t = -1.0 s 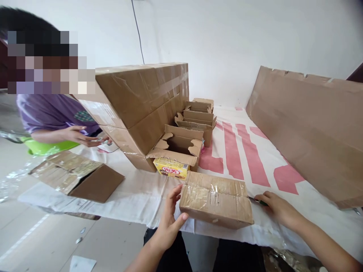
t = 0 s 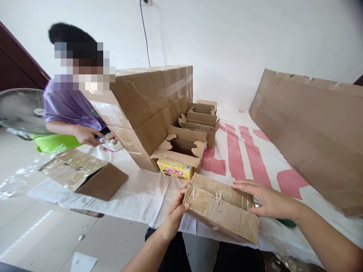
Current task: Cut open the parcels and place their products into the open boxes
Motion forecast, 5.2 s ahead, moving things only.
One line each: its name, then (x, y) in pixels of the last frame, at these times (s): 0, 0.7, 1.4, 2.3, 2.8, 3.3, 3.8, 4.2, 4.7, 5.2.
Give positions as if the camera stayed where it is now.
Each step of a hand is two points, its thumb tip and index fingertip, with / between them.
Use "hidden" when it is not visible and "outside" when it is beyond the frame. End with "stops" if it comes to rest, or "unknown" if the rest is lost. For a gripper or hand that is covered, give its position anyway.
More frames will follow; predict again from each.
small taped cardboard parcel: (222, 209) (222, 209) (222, 211) (222, 207) (222, 207) (222, 207) (222, 207) (222, 205) (221, 201) (216, 199)
right hand: (245, 211)/(231, 186) (235, 192)/(219, 183) (204, 186)/(199, 188) (208, 166)/(204, 163) (194, 195)/(194, 196) (196, 192)/(193, 194) (196, 193)/(196, 197) (195, 193)/(194, 193) (247, 188)/(247, 194) (286, 249)/(281, 252)

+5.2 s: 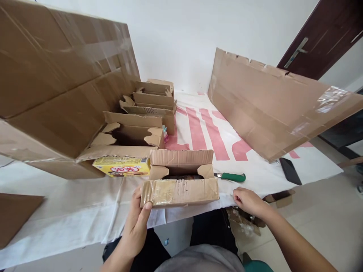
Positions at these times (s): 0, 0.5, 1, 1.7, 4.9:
small taped cardboard parcel: (180, 184) (180, 193) (180, 195) (182, 197) hidden
left hand: (149, 200)/(149, 184) (154, 216)/(153, 215) (151, 214)/(152, 213) (152, 218)/(153, 214) unknown
right hand: (240, 200)/(237, 203) (241, 201)/(236, 203) (209, 177)/(206, 180) (192, 178)/(192, 183) unknown

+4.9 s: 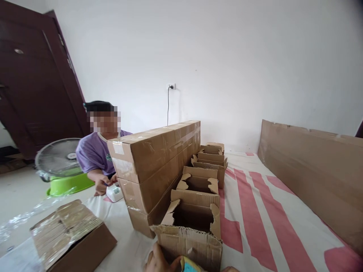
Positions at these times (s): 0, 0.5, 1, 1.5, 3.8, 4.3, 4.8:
blue snack bag: hidden hidden outside (190, 254) (186, 246) stops
heavily taped cardboard parcel: (73, 240) (73, 240) (73, 240) (73, 240) hidden outside outside

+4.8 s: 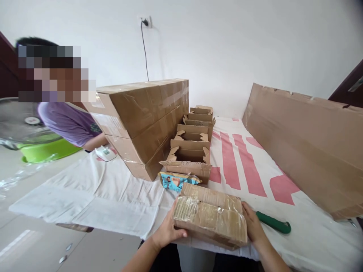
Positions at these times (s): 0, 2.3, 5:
green-handled utility knife: (271, 221) (222, 200) hidden
heavily taped cardboard parcel: (211, 216) (213, 218) (214, 227)
right hand: (239, 205)/(231, 203) (219, 198)/(209, 204) (208, 224)/(200, 204)

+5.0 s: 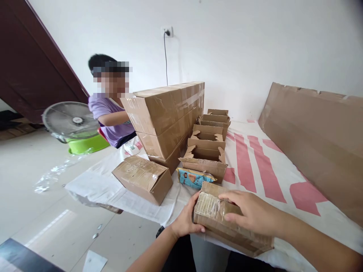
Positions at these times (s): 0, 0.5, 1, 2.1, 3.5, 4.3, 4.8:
green-handled utility knife: hidden hidden hidden (296, 241) (285, 220) (294, 224) (294, 224)
right hand: (226, 218)/(217, 199) (209, 201)/(206, 194) (210, 200)/(205, 193) (201, 191)/(205, 193) (283, 223)/(277, 227) (288, 238)/(279, 235) (214, 259)/(212, 215)

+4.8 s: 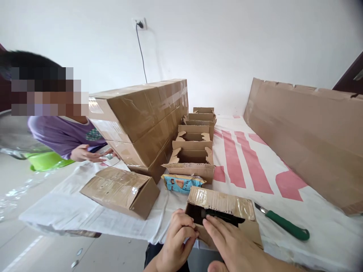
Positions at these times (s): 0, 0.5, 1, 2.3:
heavily taped cardboard parcel: (222, 218) (223, 219) (222, 226) (225, 222)
left hand: (192, 230)/(196, 236) (192, 234)/(198, 239) (193, 211)/(201, 186) (191, 202)/(193, 189)
right hand: outside/(201, 223) (231, 216)/(227, 192) (236, 220)/(228, 193) unknown

